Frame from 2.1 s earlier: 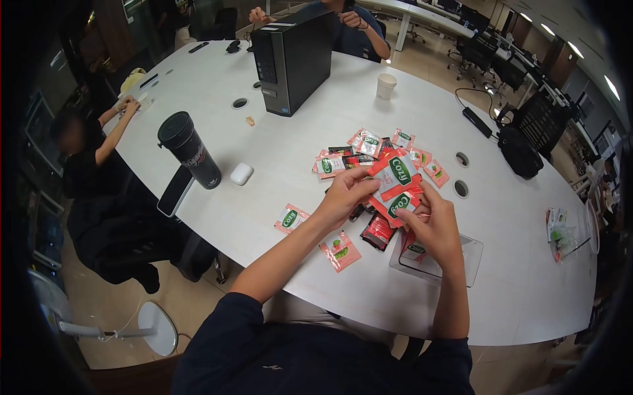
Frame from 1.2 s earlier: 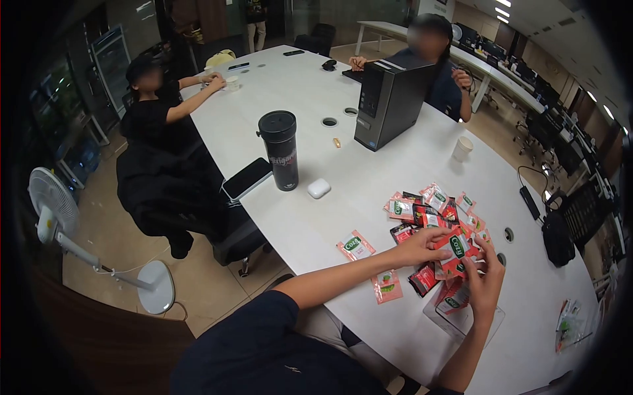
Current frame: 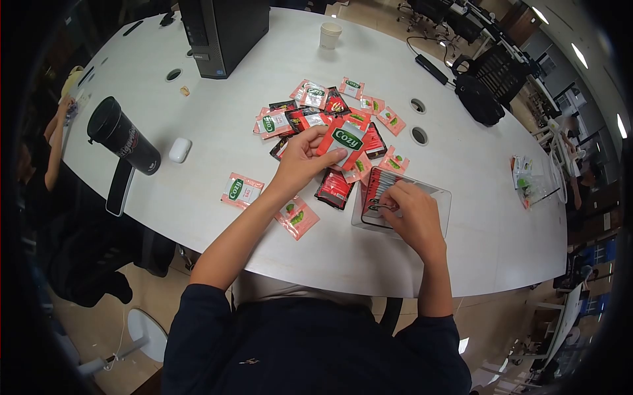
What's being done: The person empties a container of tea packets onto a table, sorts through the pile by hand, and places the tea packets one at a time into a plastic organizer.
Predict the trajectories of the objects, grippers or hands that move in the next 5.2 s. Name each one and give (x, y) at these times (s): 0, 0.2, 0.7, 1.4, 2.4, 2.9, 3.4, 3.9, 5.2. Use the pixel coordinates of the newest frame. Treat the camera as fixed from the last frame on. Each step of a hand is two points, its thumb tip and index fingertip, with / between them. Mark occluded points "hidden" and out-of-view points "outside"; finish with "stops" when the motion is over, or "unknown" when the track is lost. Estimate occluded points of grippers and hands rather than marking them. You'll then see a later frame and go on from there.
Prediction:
red Cozy tea packet: (344, 143) (346, 147) (372, 183) (378, 213) stops
left hand: (344, 152)/(341, 135) (346, 155)/(343, 138) (361, 194)/(368, 171) (360, 175)/(363, 171) (357, 171)/(358, 169) (315, 138)/(319, 123) (324, 162)/(331, 144) (310, 144)/(320, 138) (332, 139)/(331, 130)
right hand: (387, 210)/(389, 204) (385, 211)/(390, 205) (383, 188)/(391, 169) (381, 216)/(386, 206) (387, 215)/(386, 203) (403, 196)/(407, 184) (389, 171)/(393, 158) (402, 146)/(403, 140) (364, 136)/(365, 128)

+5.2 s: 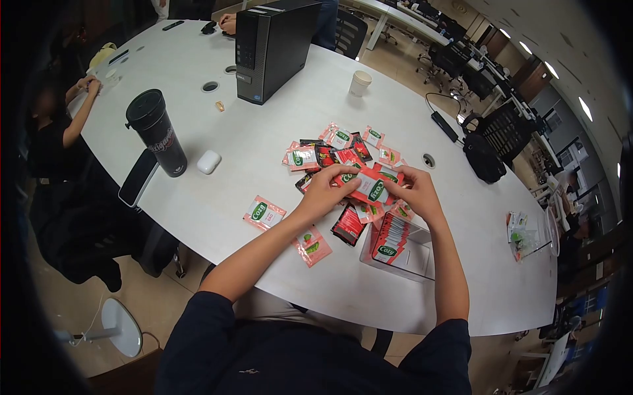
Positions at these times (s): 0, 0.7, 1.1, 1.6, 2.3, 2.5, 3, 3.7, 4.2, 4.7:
red Cozy tea packet: (388, 177) (414, 197) (397, 253) (393, 257) (397, 257) (399, 254) (386, 254) (386, 254) (386, 254) hidden
red Cozy tea packet: (371, 188) (348, 171) (353, 177) (353, 177) (359, 180) (360, 182) (361, 181) (375, 201) (431, 224) (390, 256)
red Cozy tea packet: (347, 179) (354, 191) (357, 196) (357, 196) (363, 201) (362, 202) (359, 204) (361, 218) (369, 207) (376, 213)
left hand: (358, 182)/(357, 174) (350, 172)/(345, 156) (353, 176)/(349, 162) (352, 175)/(348, 162) (357, 183)/(352, 165) (360, 181)/(355, 166) (363, 184)/(357, 169) (371, 204)/(365, 182) (370, 209)/(368, 187) (373, 214)/(381, 207)
right hand: (385, 183)/(386, 177) (418, 205)/(421, 191) (401, 259)/(404, 250) (397, 262)/(403, 253) (390, 262)/(403, 244) (389, 263)/(405, 252) (390, 229)/(414, 182) (378, 215)/(390, 196) (439, 235)/(440, 229) (398, 262)/(399, 251)

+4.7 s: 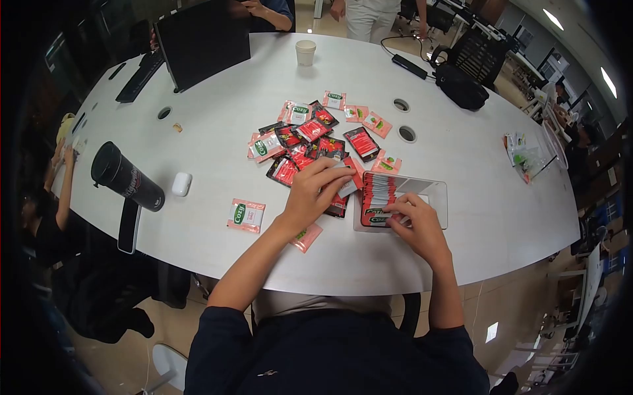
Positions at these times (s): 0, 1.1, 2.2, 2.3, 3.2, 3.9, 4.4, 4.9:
red Cozy tea packet: (347, 178) (354, 184) (377, 206) (402, 209) (446, 196) (400, 214) (380, 216) (381, 218)
left hand: (345, 180)/(351, 170) (353, 190)/(356, 175) (377, 210)/(380, 191) (391, 217)/(388, 203) (397, 179)/(398, 164) (372, 209)/(370, 204) (373, 202)/(372, 197) (368, 211)/(365, 203)
right hand: (391, 221)/(389, 210) (385, 216)/(390, 208) (390, 229)/(401, 204) (399, 231)/(409, 204) (439, 205)/(451, 188) (406, 219)/(410, 211) (396, 219)/(396, 215) (394, 221)/(396, 218)

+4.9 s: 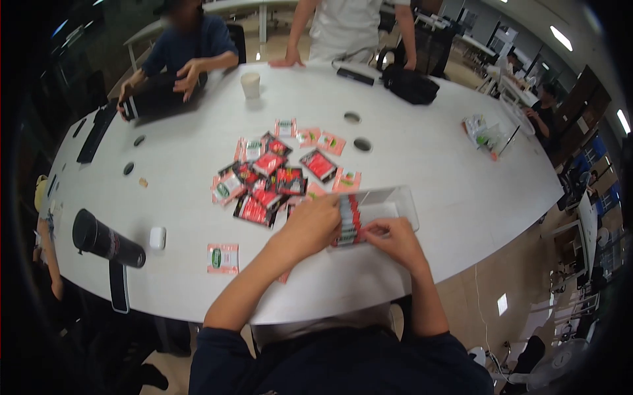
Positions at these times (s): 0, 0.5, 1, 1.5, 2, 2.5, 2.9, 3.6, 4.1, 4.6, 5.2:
pink Cozy tea packet: (331, 143) (331, 143) (331, 143) (328, 140) (323, 128) (318, 115) (284, 126) hidden hidden hidden hidden
pink Cozy tea packet: (309, 137) (309, 137) (309, 137) (309, 137) (305, 136) (317, 121) (288, 146) (266, 143) (258, 140) (256, 136) (247, 129)
pink Cozy tea packet: (347, 181) (347, 181) (347, 181) (347, 181) (347, 181) (347, 181) (347, 181) (352, 166) (313, 190) (300, 203) (288, 227)
pink Cozy tea packet: (315, 194) (315, 194) (315, 194) (315, 194) (315, 194) (315, 194) (315, 194) (315, 194) (315, 194) (315, 194) (284, 233)
left hand: (335, 232)/(330, 225) (337, 235)/(332, 229) (297, 208)/(286, 193) (278, 200)/(266, 186) (273, 197)/(262, 185) (275, 172)/(266, 161) (283, 132)/(288, 125) (262, 130)/(270, 126) (254, 127)/(265, 123) (251, 125)/(263, 120) (239, 118)/(251, 109)
right hand: (364, 235)/(366, 231) (367, 236)/(369, 231) (367, 165)/(368, 159) (334, 150)/(335, 138) (312, 147)/(309, 135) (325, 112)/(322, 113) (300, 135)/(294, 138) (351, 174)/(352, 164) (315, 198)/(318, 181) (303, 215)/(302, 195) (298, 229)/(275, 224)

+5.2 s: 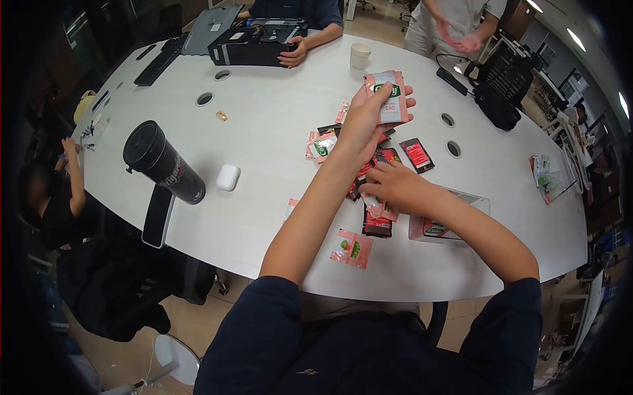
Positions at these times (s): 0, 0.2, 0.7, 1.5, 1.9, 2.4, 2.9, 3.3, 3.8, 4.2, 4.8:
pink Cozy tea packet: (379, 204) (375, 194) (392, 170) (421, 126) (429, 141) (445, 141) (434, 150) (293, 176) (264, 232) (255, 234) (321, 207)
pink Cozy tea packet: (376, 209) (375, 204) (399, 175) (435, 128) hidden hidden hidden hidden hidden hidden hidden
pink Cozy tea packet: (351, 249) (351, 249) (351, 249) (351, 249) (351, 249) (351, 249) (351, 249) (347, 250) (329, 239) (300, 224) (320, 200)
left hand: (387, 84)/(393, 80) (391, 83)/(397, 79) (391, 84)/(396, 81) (423, 131)/(402, 110) (432, 143)/(414, 117) (436, 124)/(419, 116) (440, 149)/(442, 137) (296, 168)/(284, 147) (269, 223)/(252, 204) (262, 227)/(242, 207) (331, 208)/(307, 182)
right hand: (388, 209)/(368, 198) (390, 212)/(382, 193) (392, 196)/(384, 185) (425, 137)/(426, 119) (422, 168)/(431, 115) (424, 175)/(441, 108) (420, 181)/(432, 115) (365, 269)/(361, 241) (344, 246)/(339, 234) (312, 231)/(305, 201) (348, 213)/(347, 193)

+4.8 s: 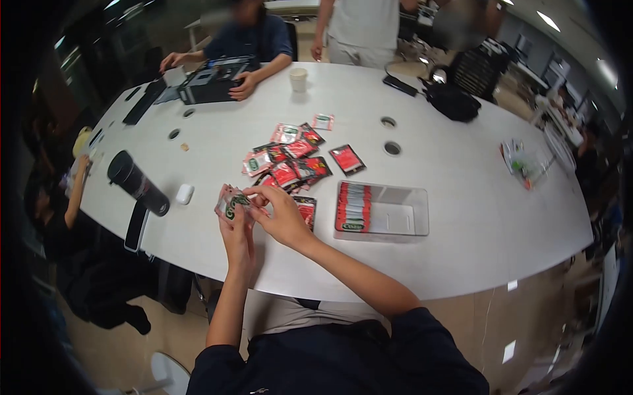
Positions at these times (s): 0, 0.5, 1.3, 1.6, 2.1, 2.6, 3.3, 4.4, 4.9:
pink Cozy tea packet: (228, 205) (271, 181) hidden hidden hidden hidden hidden hidden hidden
pink Cozy tea packet: (237, 203) (303, 180) (353, 160) (394, 194) (384, 195) (379, 193) stops
pink Cozy tea packet: hidden hidden hidden hidden hidden hidden hidden (326, 202) (407, 185)
left hand: (235, 206)/(227, 189) (267, 174)/(287, 168) (300, 187)/(304, 172) (303, 188)/(305, 172) (303, 185)/(305, 173) (307, 189)/(308, 177) (309, 190)/(309, 178) (316, 211)/(314, 183) (311, 201)/(308, 179)
right hand: (252, 210)/(250, 194) (307, 192)/(314, 170) (356, 173)/(361, 157) (402, 201)/(402, 187) (389, 199)/(390, 182) (377, 200)/(381, 180) (296, 319)/(307, 334) (322, 191)/(324, 175) (414, 187)/(412, 181)

